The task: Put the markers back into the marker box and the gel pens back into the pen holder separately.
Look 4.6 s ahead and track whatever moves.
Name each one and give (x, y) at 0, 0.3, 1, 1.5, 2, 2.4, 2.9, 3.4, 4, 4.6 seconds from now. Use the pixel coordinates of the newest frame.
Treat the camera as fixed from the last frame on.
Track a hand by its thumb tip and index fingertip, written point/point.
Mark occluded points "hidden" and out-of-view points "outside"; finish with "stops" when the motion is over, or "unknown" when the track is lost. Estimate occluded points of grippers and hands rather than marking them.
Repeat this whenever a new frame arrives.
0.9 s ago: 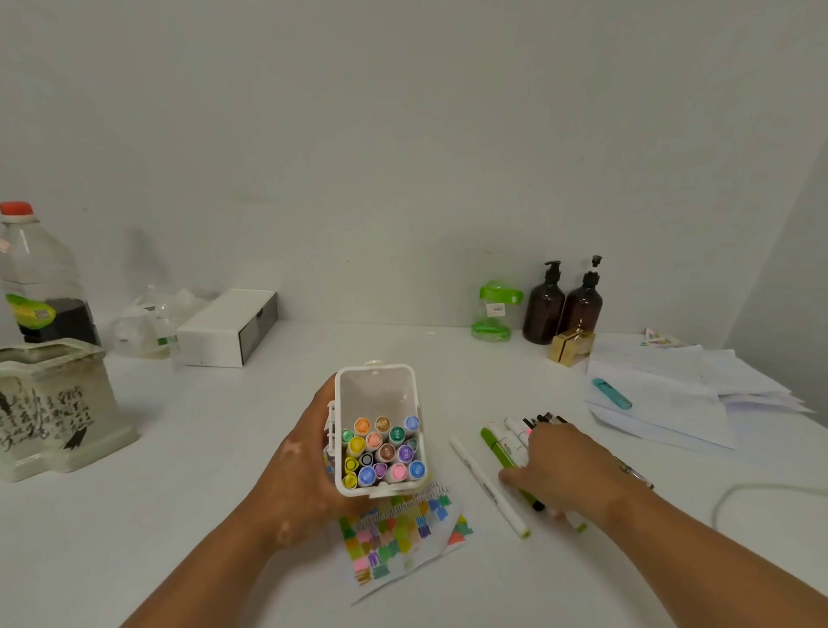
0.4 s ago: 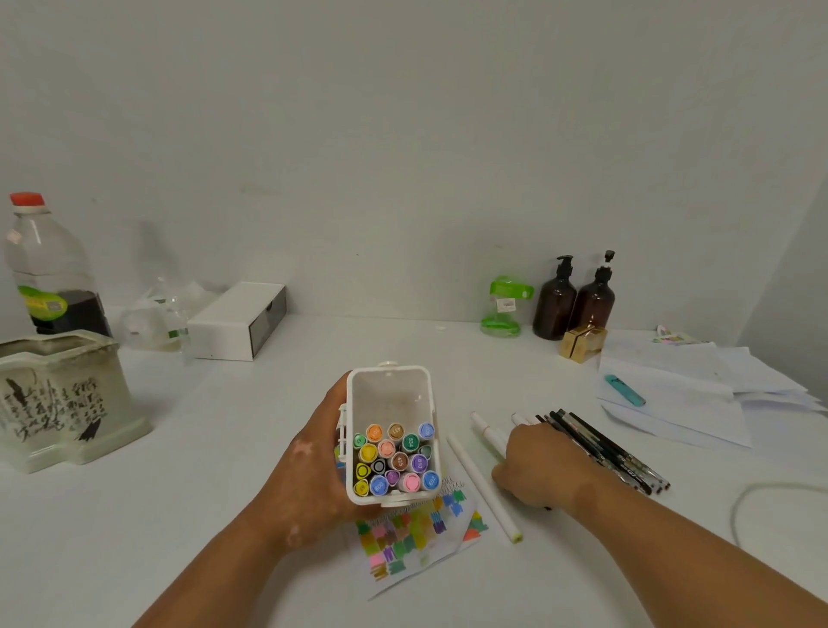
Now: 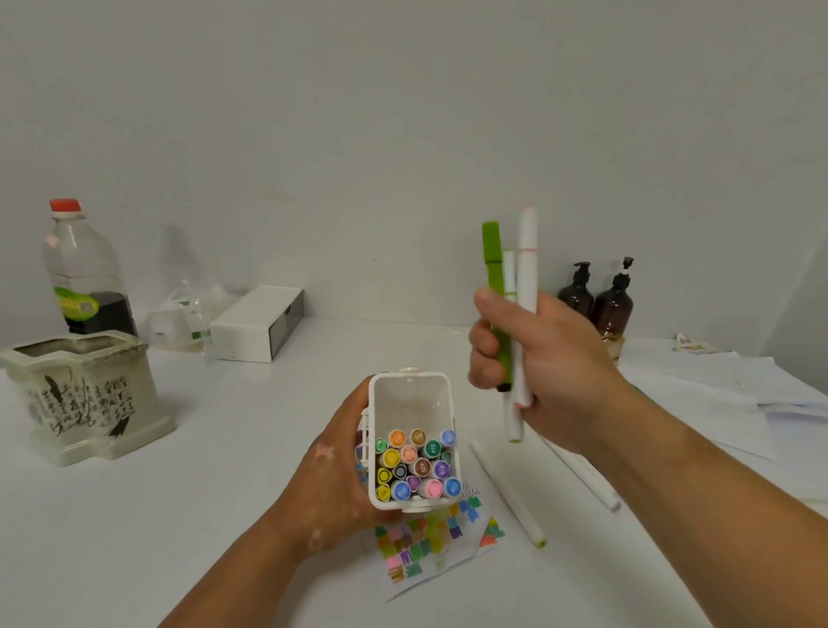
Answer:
white plastic marker box: (413, 442) (412, 446) (411, 442) (410, 438) (409, 438) (409, 438) (412, 437) (412, 441) (411, 439) (390, 334)
bunch of green and white markers: (512, 317) (461, 297) (408, 419) hidden hidden hidden hidden hidden hidden hidden
bunch of white markers: (589, 477) (589, 477) (589, 477) (561, 450) (568, 468) (514, 492) (540, 442) (450, 298) (390, 407) hidden
left hand: (417, 495)/(387, 387) (418, 497)/(385, 388) (417, 494)/(385, 387) (423, 498)/(391, 383) (417, 497)/(384, 386) (419, 494)/(388, 388) (423, 496)/(391, 386) (427, 500)/(391, 381) (422, 490)/(387, 387) (409, 363)/(384, 315)
right hand: (470, 294)/(480, 311) (430, 270)/(418, 313) (384, 394)/(393, 365) (571, 463)/(584, 468) (555, 465)/(579, 457) (480, 484)/(515, 483) (509, 423)/(511, 431) (421, 254)/(407, 285) (390, 395)/(396, 368) (474, 451)/(478, 459)

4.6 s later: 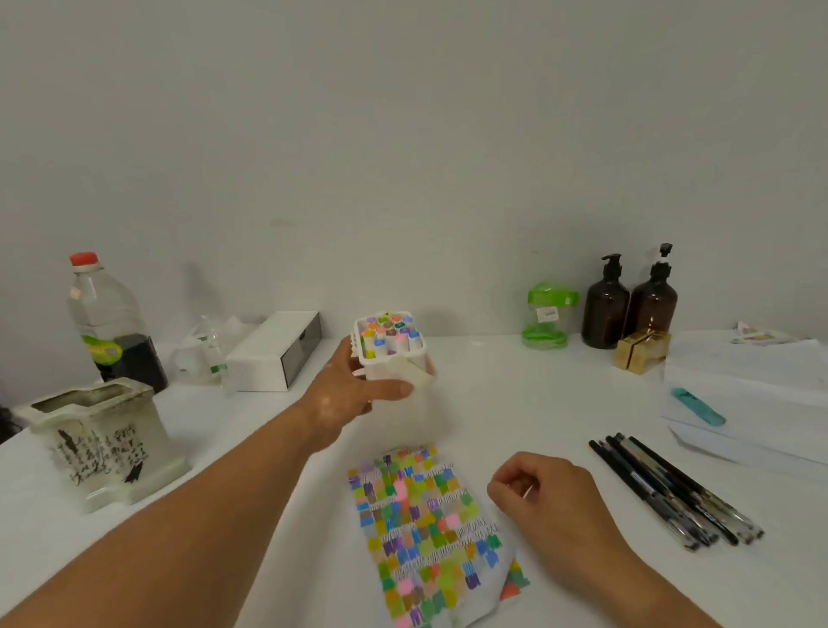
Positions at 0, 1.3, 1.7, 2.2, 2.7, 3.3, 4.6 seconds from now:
ceramic pen holder with calligraphy: (103, 444) (106, 443) (151, 432) (394, 483) (496, 482) (501, 485) (497, 494)
bunch of black gel pens: (674, 489) (674, 489) (674, 489) (674, 489) (654, 479) (601, 460) (512, 433)
left hand: (412, 391)/(386, 339) (145, 440)/(23, 441) (194, 419)/(122, 395) (432, 506)/(378, 415) (545, 515)/(454, 408) (511, 530)/(465, 424) (533, 540)/(462, 433)
right hand: (491, 485)/(495, 495) (287, 580)/(303, 583) (340, 556)/(350, 564) (517, 550)/(528, 557) (638, 487)/(677, 468) (617, 486)/(622, 481) (507, 455)/(515, 419)

